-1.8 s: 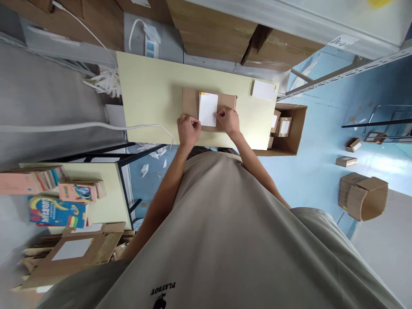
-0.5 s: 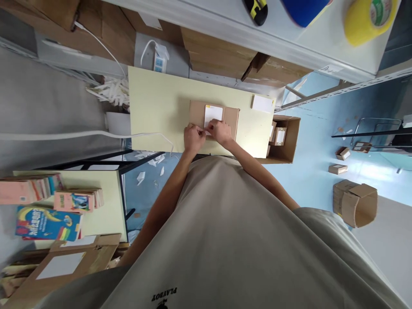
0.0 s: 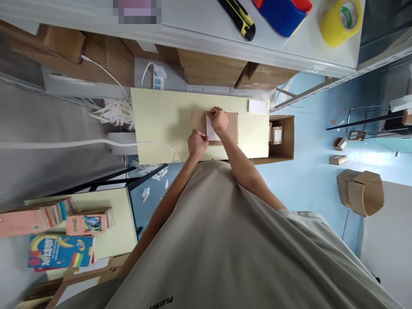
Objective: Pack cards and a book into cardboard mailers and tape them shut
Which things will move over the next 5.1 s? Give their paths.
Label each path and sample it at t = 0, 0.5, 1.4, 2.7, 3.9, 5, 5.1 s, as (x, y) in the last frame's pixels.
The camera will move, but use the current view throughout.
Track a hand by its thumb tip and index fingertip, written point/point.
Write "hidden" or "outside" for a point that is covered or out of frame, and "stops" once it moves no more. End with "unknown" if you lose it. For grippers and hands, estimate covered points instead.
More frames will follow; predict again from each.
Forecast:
cardboard mailer with white label: (214, 127) (218, 129) (206, 139) (278, 127) stops
small pink picture book: (84, 224) (84, 224) (84, 224) (84, 224) (84, 224) (93, 223) (100, 219)
left hand: (206, 138)/(206, 138) (208, 140)/(204, 139) (226, 144)/(218, 143) (264, 157)/(267, 157) (84, 261)/(82, 256) (115, 226)/(113, 224) (118, 225)/(118, 223)
right hand: (207, 111)/(207, 116) (211, 137)/(211, 141) (253, 153)/(255, 161) (286, 152)/(278, 151) (62, 267)/(84, 246) (87, 232)/(100, 221) (91, 230)/(104, 219)

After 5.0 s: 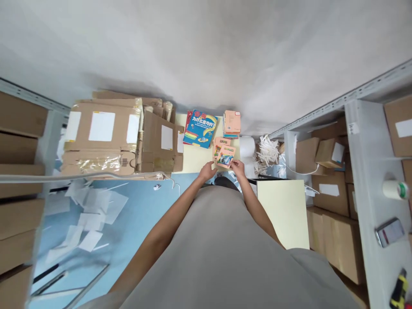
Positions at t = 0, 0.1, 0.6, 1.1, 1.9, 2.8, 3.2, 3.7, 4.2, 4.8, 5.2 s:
small pink picture book: (225, 155) (227, 160) (252, 201) (288, 221) (313, 245) (309, 242) (306, 239) (306, 245) (301, 242) (305, 239) (305, 247)
left hand: (219, 167)/(217, 162) (220, 170)/(217, 166) (245, 200)/(240, 201) unknown
right hand: (228, 160)/(230, 164) (230, 162)/(232, 166) (254, 210)/(253, 211) (293, 239)/(287, 234) (328, 265)/(316, 253) (326, 257)/(312, 247) (322, 255)/(314, 245) (324, 260)/(315, 252) (323, 259)/(309, 256) (314, 252)/(305, 246) (303, 243)/(295, 241)

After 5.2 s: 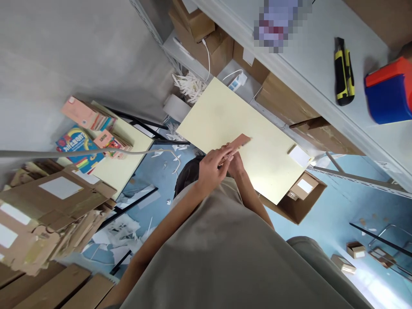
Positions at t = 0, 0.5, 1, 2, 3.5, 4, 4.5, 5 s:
small pink picture book: (237, 144) (204, 129) (219, 111) (215, 104) stops
white foam wrap sheet: hidden hidden hidden (190, 115) (174, 106) (174, 102) (162, 99) (152, 106)
left hand: (232, 157)/(235, 151) (205, 130)/(208, 132) (195, 106)/(199, 104) (184, 122)/(182, 122) (176, 116)/(173, 116) (162, 108)/(164, 110) unknown
right hand: (224, 145)/(225, 150) (197, 137)/(200, 129) (212, 110)/(222, 112) (198, 116)/(198, 116) (179, 100)/(180, 103) (173, 87)/(176, 93) (164, 84)/(171, 85) (145, 81)/(166, 86)

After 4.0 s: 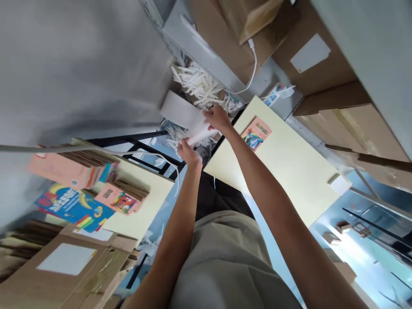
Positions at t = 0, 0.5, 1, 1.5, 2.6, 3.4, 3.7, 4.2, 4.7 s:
white foam wrap sheet: (200, 130) (204, 150) (200, 173) (215, 209) (295, 215) (275, 181) (274, 178) (266, 174) (258, 170)
right hand: (199, 110)/(202, 117) (206, 127)/(219, 131) (208, 163)/(236, 161) (236, 225)/(263, 214) (340, 250)/(333, 239) (309, 181)/(303, 179) (308, 180)/(303, 176) (283, 191)/(293, 185) (267, 178)/(273, 170)

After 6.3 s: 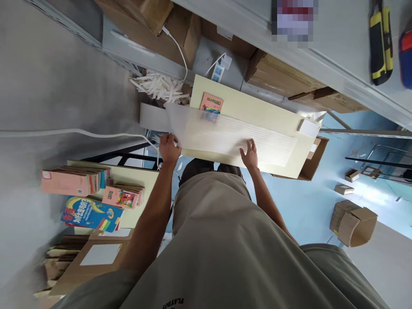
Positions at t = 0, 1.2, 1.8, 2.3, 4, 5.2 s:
small pink picture book: (210, 107) (210, 107) (209, 112) (279, 98) (268, 142) (269, 139)
white foam wrap sheet: (225, 135) (240, 138) (241, 140) (249, 141) (268, 142) (271, 143)
left hand: (177, 143)/(177, 139) (210, 124)/(203, 112) (208, 103)/(209, 100) (280, 95)/(277, 88) unknown
right hand: (241, 147)/(246, 140) (269, 148)/(281, 151) (267, 147)/(278, 148) (265, 146)/(274, 147) (264, 150)/(262, 151) (277, 136)/(278, 128)

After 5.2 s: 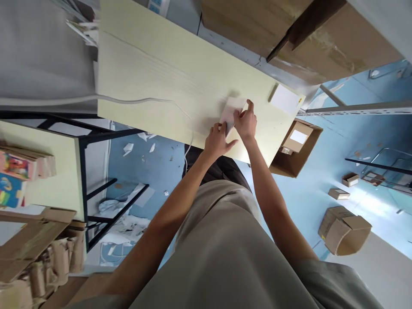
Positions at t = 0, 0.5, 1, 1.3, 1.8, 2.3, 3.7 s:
small pink picture book: (232, 115) (228, 116) (215, 116) (214, 115) (209, 122) (210, 118) (210, 118)
white foam wrap sheet: (216, 110) (204, 113) (196, 111) (195, 112) (195, 126) (187, 146) (201, 113)
yellow and black utility knife: outside outside outside outside outside hidden (242, 131)
left hand: (233, 137)/(226, 123) (222, 133)/(222, 129) unknown
right hand: (238, 108)/(242, 98) (230, 113)/(227, 108) (223, 104)/(223, 99) (221, 109)/(221, 101) (221, 111)/(217, 100) unknown

